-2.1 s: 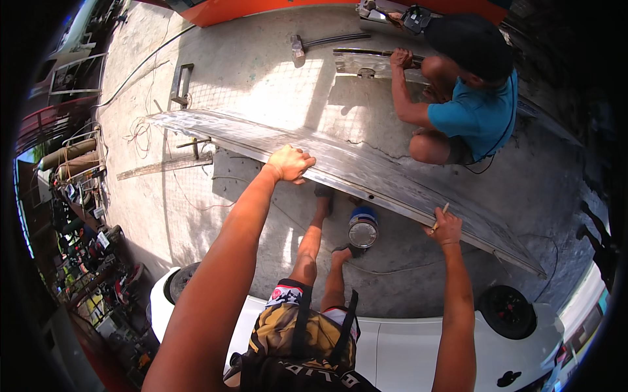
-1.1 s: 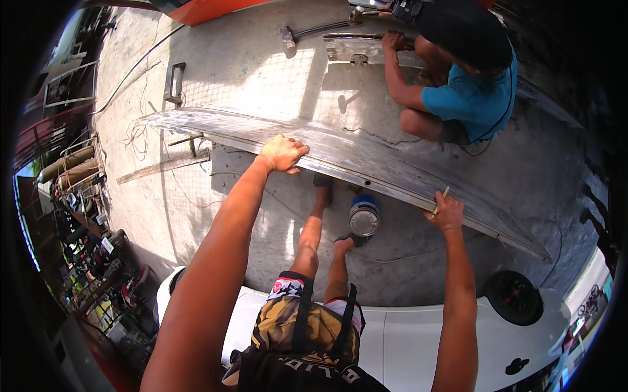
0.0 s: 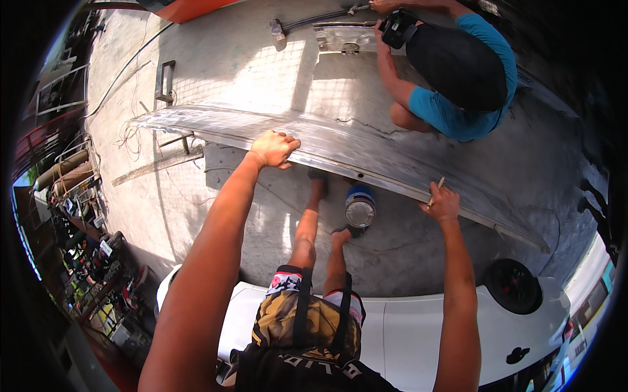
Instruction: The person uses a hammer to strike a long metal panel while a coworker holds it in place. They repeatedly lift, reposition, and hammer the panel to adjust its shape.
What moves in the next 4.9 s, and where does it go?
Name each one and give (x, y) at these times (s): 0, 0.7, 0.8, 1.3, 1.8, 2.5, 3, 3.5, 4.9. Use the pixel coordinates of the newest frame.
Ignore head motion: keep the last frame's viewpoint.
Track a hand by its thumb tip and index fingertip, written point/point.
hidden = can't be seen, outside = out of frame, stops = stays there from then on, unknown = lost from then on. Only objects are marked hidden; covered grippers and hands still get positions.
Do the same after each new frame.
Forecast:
long silver metal panel: (343, 155) (353, 154) (350, 153) (345, 154) (348, 153) (349, 154) (360, 159) (360, 158) (351, 153)

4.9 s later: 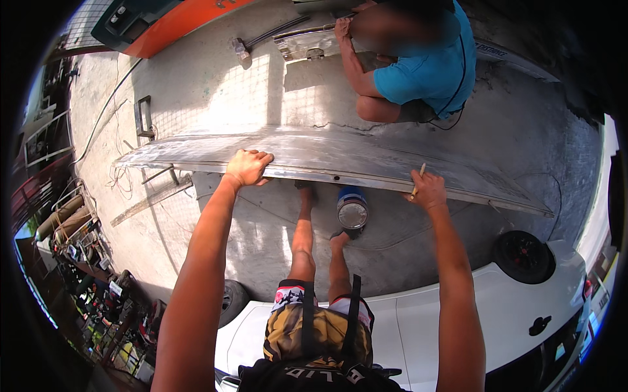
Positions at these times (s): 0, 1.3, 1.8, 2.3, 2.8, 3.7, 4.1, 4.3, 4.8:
long silver metal panel: (326, 158) (313, 159) (309, 156) (310, 157) (313, 157) (313, 158) (314, 158) (316, 156) (324, 150)

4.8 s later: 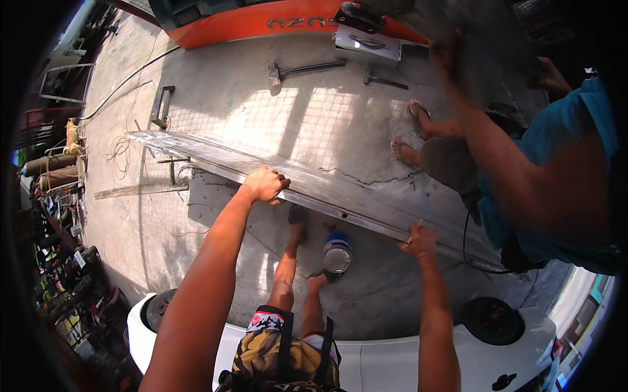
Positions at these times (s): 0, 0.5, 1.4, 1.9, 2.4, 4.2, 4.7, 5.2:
long silver metal panel: (332, 191) (328, 196) (334, 201) (336, 202) (339, 202) (337, 205) (345, 201) (356, 212)
yellow pencil: (414, 233) (409, 232) (408, 233) (405, 236) (404, 233) (399, 235) (411, 220) (379, 235)
left hand: (279, 204)/(283, 183) (273, 207)/(280, 186) (272, 206)/(280, 187) (272, 208)/(279, 189) (270, 206)/(276, 189) (267, 202)/(276, 186) (278, 182)/(281, 167) (306, 165)/(286, 149)
right hand: (399, 243)/(411, 231) (392, 243)/(406, 233) (390, 245)/(405, 230) (391, 248)/(404, 233) (387, 245)/(401, 231) (388, 243)/(400, 229) (385, 227)/(412, 218) (391, 216)/(416, 204)

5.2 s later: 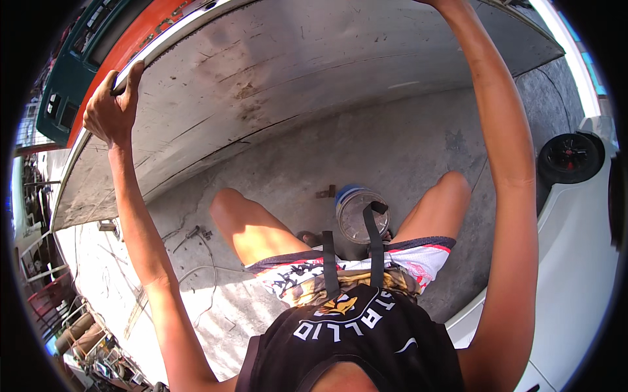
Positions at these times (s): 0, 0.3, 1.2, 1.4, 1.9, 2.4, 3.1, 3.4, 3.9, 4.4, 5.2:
long silver metal panel: (289, 69) (268, 80) (260, 72) (255, 76) (256, 76) (294, 39) (351, 34) (272, 31) (367, 13) (344, 35) (331, 40)
yellow pencil: (370, 66) (362, 115) (430, 140) (365, 163) (359, 187) stops
blue paint can: (360, 214) (360, 214) (405, 157) (394, 136) stops
left hand: (139, 67)/(114, 83) (139, 68)/(117, 77) (151, 63)/(122, 82) (147, 66)/(118, 86) (149, 66)/(123, 85) (131, 73)/(111, 83) outside unknown
right hand: (342, 5)/outside (329, 124)/(338, 91) (419, 138)/(433, 137) (363, 162)/(371, 153) (346, 121)/(353, 119) outside outside outside outside outside outside

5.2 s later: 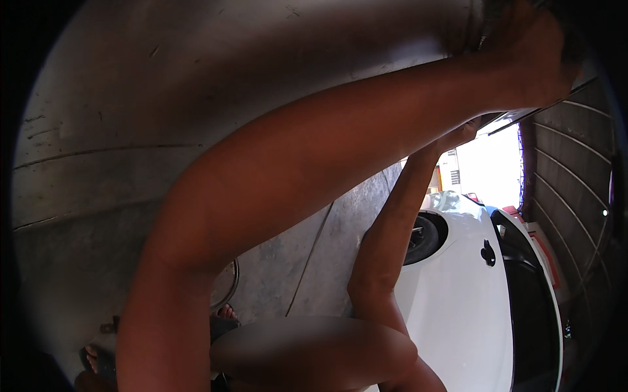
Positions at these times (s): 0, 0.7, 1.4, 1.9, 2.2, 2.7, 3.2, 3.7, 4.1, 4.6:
long silver metal panel: (157, 88) (102, 52) hidden hidden hidden hidden hidden hidden hidden hidden
weathered metal panel with hinges: (574, 64) (557, 66) hidden hidden hidden hidden hidden hidden hidden hidden
left hand: (578, 75)/(555, 38) (564, 72)/(554, 39) unknown
right hand: (471, 100)/(459, 94) (471, 97)/(472, 99) unknown

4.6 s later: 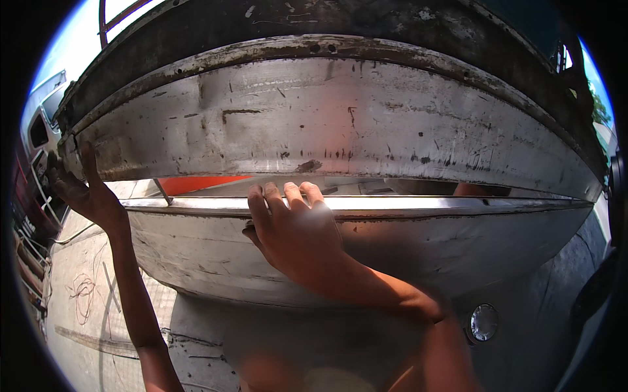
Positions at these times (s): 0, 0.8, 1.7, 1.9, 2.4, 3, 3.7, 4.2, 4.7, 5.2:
long silver metal panel: (402, 250) (337, 283) (296, 256) (304, 258) (214, 257) (203, 271) (114, 159) (114, 159) (199, 251) hidden
weathered metal panel with hinges: (363, 108) (311, 103) (275, 203) (254, 211) (196, 200) (181, 208) (189, 201) (140, 114) (204, 217) (230, 224)
left hand: (89, 142)/(58, 148) (333, 245)/(329, 216) (143, 246)/(156, 249) (150, 259)/(164, 256) (159, 265)/(174, 257) (164, 266)/(184, 270) (44, 163)/(56, 169) (71, 150)/(75, 157) (102, 219)/(109, 220) unknown
right hand: (254, 229)/(259, 186) (476, 47)/(504, 18) (513, 92)/(481, 59) (450, 11)/outside (218, 67)/(203, 52) (199, 68)/(184, 53) (220, 58)/(205, 53) (237, 53)/(219, 45) (240, 79)/(223, 67) (222, 96)/(212, 77)

